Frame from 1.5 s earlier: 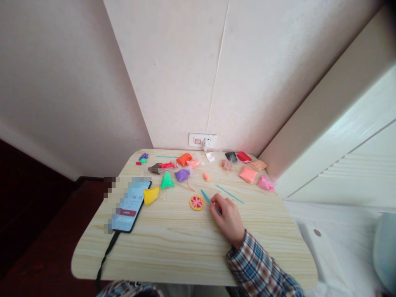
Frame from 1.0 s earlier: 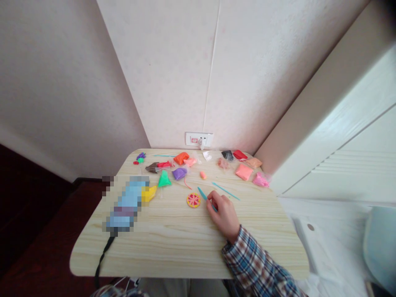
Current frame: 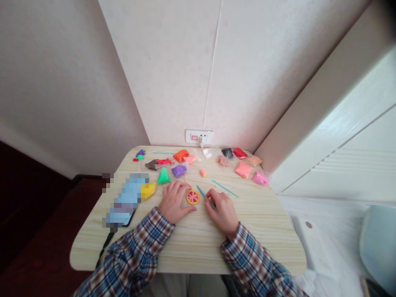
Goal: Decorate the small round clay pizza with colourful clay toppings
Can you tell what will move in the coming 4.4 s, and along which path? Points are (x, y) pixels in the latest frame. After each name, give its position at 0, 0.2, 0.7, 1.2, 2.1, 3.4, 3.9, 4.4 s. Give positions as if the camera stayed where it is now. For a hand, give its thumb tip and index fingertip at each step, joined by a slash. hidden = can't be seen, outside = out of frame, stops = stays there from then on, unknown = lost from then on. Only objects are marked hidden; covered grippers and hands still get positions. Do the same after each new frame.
left hand: (198, 210)/(192, 190) (197, 205)/(193, 190) (196, 206)/(195, 193) (195, 206)/(194, 193) (192, 208)/(198, 196) (194, 211)/(196, 194) (189, 204)/(193, 188) (194, 209)/(194, 192)

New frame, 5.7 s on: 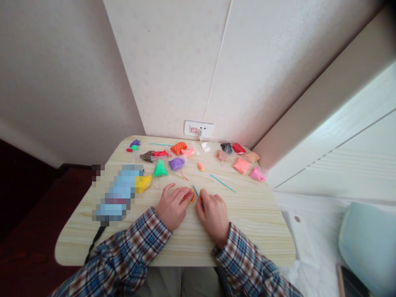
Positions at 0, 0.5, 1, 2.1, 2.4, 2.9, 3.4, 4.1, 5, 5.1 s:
left hand: (185, 204)/(196, 196) (188, 200)/(191, 183) (189, 205)/(194, 196) (189, 205)/(195, 197) (194, 204)/(187, 186) (182, 205)/(191, 187) (191, 203)/(195, 198) (193, 206)/(192, 192) (185, 205)/(193, 185) (189, 205)/(192, 184)
right hand: (200, 200)/(197, 202) (205, 196)/(203, 199) (205, 194)/(204, 195) (200, 200)/(197, 199) (202, 199)/(199, 196) stops

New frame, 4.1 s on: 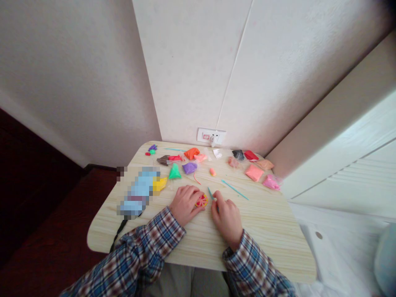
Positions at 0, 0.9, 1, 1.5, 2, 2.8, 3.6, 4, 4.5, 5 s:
left hand: (204, 208)/(204, 195) (197, 207)/(205, 188) (201, 207)/(204, 186) (200, 204)/(204, 192) (203, 205)/(203, 187) (199, 202)/(205, 194) (199, 204)/(197, 188) (201, 203)/(199, 191) (196, 204)/(200, 189) (194, 205)/(202, 192)

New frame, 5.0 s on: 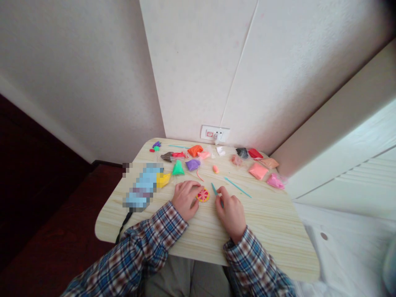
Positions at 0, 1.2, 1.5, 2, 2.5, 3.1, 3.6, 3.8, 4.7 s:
round yellow and red clay pizza: (202, 196) (203, 197) (202, 197) (203, 197) (201, 197) (207, 181) (212, 171) (210, 172) (204, 181)
left hand: (197, 202)/(205, 189) (200, 204)/(206, 187) (206, 205)/(203, 191) (206, 205)/(202, 188) (203, 205)/(202, 190) (211, 188)/(208, 173) (212, 170)/(207, 171) (211, 170)/(205, 174) (208, 175)/(206, 175)
right hand: (220, 197)/(217, 193) (222, 196)/(220, 193) (217, 199)/(214, 197) (217, 198)/(214, 196) (225, 193)/(223, 190) (218, 176)/(213, 183) (216, 167)/(217, 175) (214, 169)/(214, 176) (208, 178)/(210, 185)

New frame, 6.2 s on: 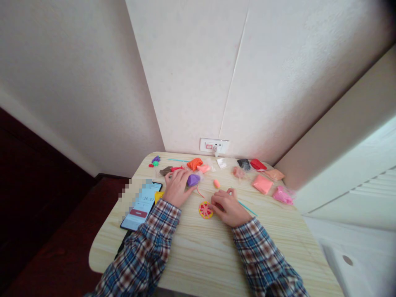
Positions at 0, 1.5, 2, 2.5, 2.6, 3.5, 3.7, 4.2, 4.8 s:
bag of purple clay: (194, 180) (205, 189) (206, 190) (205, 190) (206, 190) (199, 181) (198, 181) (195, 177) (191, 178)
left hand: (194, 186)/(194, 172) (206, 193)/(205, 187) (207, 193)/(206, 187) (208, 193)/(207, 187) (208, 194)/(207, 187) (199, 185)/(198, 177) (199, 185)/(198, 177) (194, 182)/(196, 174) (188, 183)/(191, 170)
right hand: (209, 204)/(214, 211) (214, 191)/(213, 189) (217, 188)/(216, 191) (217, 189)/(217, 192) (218, 188)/(217, 190) (229, 183)/(225, 187) (228, 183)/(224, 185) (228, 184)/(224, 187) (225, 184)/(224, 195)

